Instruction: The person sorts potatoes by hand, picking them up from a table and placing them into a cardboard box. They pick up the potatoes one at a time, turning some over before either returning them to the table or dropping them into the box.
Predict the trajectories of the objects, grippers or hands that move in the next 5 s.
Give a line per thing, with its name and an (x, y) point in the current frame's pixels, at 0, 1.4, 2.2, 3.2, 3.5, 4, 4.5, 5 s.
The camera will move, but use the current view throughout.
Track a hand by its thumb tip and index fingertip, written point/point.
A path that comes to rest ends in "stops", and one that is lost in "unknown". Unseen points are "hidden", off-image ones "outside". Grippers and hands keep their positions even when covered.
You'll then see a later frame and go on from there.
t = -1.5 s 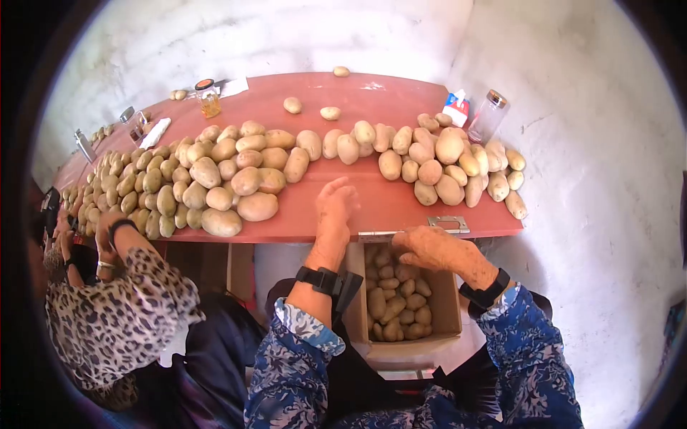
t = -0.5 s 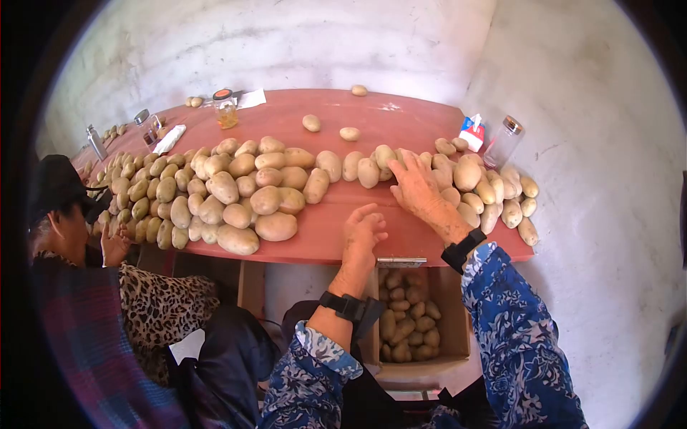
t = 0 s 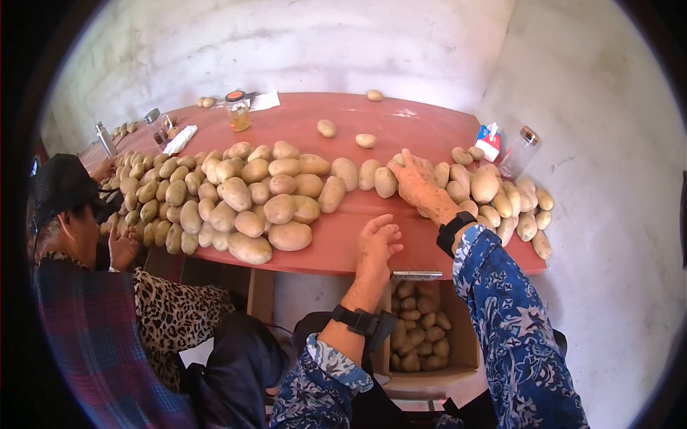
pale yellow potato: (398, 163) (457, 312) hidden hidden hidden hidden hidden hidden
tan oval potato: (385, 182) (385, 182) (385, 182) (385, 182) (385, 182) (385, 182) (375, 200) (374, 205)
left hand: (392, 226)/(391, 218) (378, 221)/(372, 213) (379, 224)/(372, 215) (385, 226)/(379, 217) (394, 230)/(389, 219) (399, 225)/(399, 217) (386, 202)/(381, 187) (383, 216)/(379, 192)
right hand: (403, 180)/(392, 163) (462, 320)/(454, 307) (469, 285)/(478, 287) (520, 244)/(523, 247) stops

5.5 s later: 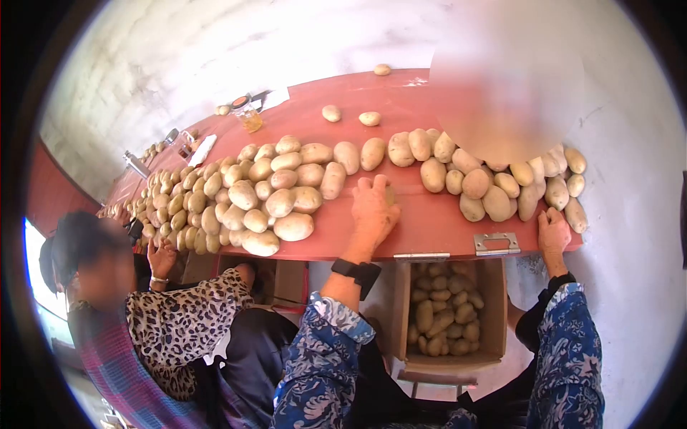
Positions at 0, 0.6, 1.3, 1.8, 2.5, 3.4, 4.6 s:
tan oval potato: (384, 196) (469, 292) (469, 323) hidden hidden hidden hidden
round pinkish potato: (476, 183) (476, 183) (476, 183) (476, 183) (472, 189) (495, 292) hidden
left hand: (393, 205)/(387, 181) (467, 305)/(486, 289) (476, 322)/(484, 311) (507, 233)/(509, 224) (476, 202)/(482, 175) (498, 306)/(506, 286) (509, 223)/(510, 198)

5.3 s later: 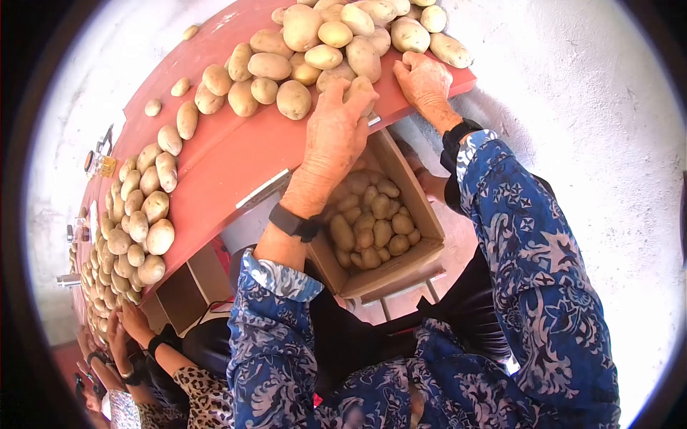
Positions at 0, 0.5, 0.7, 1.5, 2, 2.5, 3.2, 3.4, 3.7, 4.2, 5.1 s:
large tan potato: (360, 97) (402, 200) (405, 214) hidden hidden hidden hidden hidden hidden hidden hidden
oblong pinkish potato: (269, 66) (269, 66) (269, 66) (269, 66) (269, 66) (269, 72) (246, 87) (235, 92) (320, 179) hidden hidden
left hand: (363, 118)/(374, 93) (396, 216)/(413, 198) (408, 234)/(421, 212) (363, 124)/(366, 113) (277, 89)/(250, 55) (269, 95)/(266, 71) (251, 93)/(226, 82) (227, 97)/(225, 94) (316, 175)/(324, 173) (351, 207)/(355, 205) (245, 71)/(223, 63)

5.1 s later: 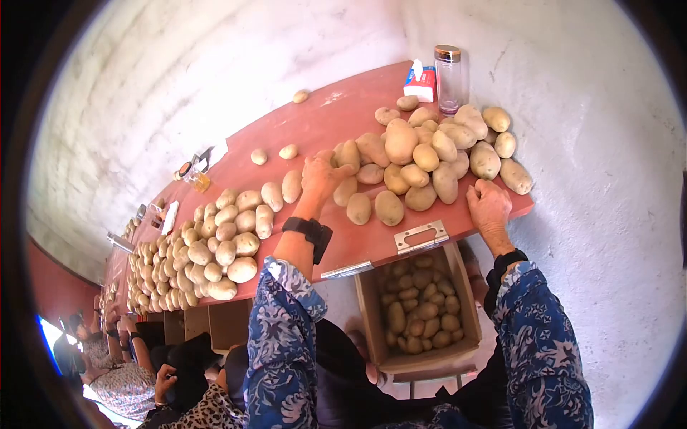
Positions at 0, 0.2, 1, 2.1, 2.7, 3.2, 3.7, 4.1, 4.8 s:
orange-tan oval potato: (325, 160) (326, 160) (327, 185) (396, 310) hidden hidden hidden hidden hidden
long yellowish potato: (349, 156) (349, 154) (336, 195) (399, 328) (412, 298) (416, 303) hidden hidden hidden
left hand: (351, 167)/(333, 151) (355, 167)/(337, 155) (310, 200)/(333, 183) (387, 332)/(393, 322) (404, 304)/(405, 301) (410, 301)/(409, 299) (421, 313)/(427, 303) (424, 311)/(432, 300) (424, 309)/(431, 298)

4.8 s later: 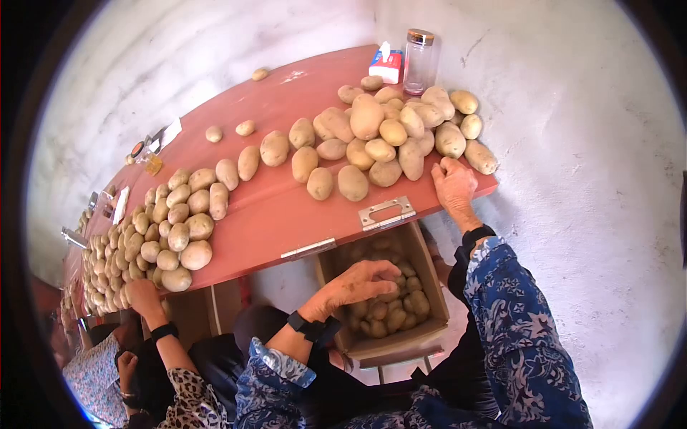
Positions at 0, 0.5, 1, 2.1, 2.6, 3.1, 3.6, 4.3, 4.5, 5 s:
smooth yellow potato: (393, 132) (393, 132) (393, 132) (393, 132) (389, 135) (394, 133) (361, 149) (264, 175) (255, 176) (255, 176)
small yellow oval potato: (380, 150) (380, 150) (380, 150) (380, 150) (380, 150) (378, 152) (346, 160) (246, 196) (234, 190) (234, 190)
left hand: (394, 288)/(399, 277) (391, 289)/(394, 277) (383, 279)/(385, 267) (354, 240)/(356, 242) (357, 247)/(359, 248) (358, 249)/(362, 252) (361, 247)/(360, 251) (358, 255)/(354, 234) (361, 254)/(362, 235) (359, 251)/(358, 229)
right hand: (435, 165)/(445, 174) (437, 166)/(446, 174) (438, 169)/(446, 172) (404, 152)/(411, 126) (372, 161)/(376, 127) (380, 167)/(375, 139) (347, 180)/(345, 151) (258, 206)/(257, 184) (276, 224)/(267, 201) (316, 242)/(306, 219)

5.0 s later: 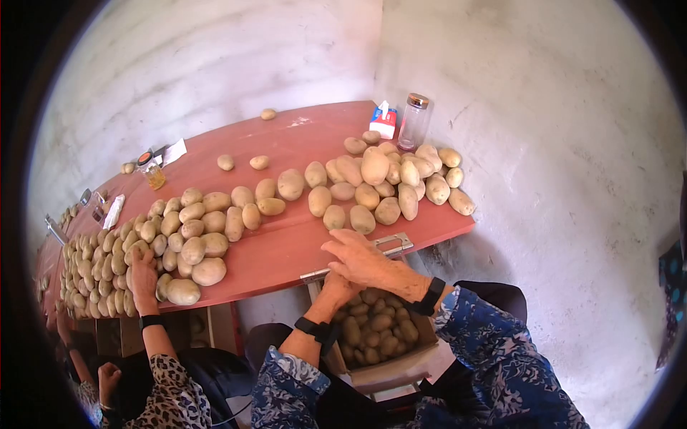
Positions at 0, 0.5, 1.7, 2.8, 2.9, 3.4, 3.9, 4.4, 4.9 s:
long tan potato: (408, 201) (408, 201) (360, 206) (277, 232) stops
left hand: (367, 278)/(365, 259) (369, 274)/(368, 275) (367, 272)/(366, 274) (370, 272)/(368, 274) (371, 273)/(369, 275) (367, 271)/(366, 268) stops
right hand: (335, 266)/(327, 245) (401, 225)/(406, 200) (363, 222)/(364, 193) (400, 217)/(390, 203) (442, 225)/(435, 210) (470, 338)/(471, 333) (450, 341)/(446, 332) (452, 335)/(446, 323) (464, 321)/(459, 313)

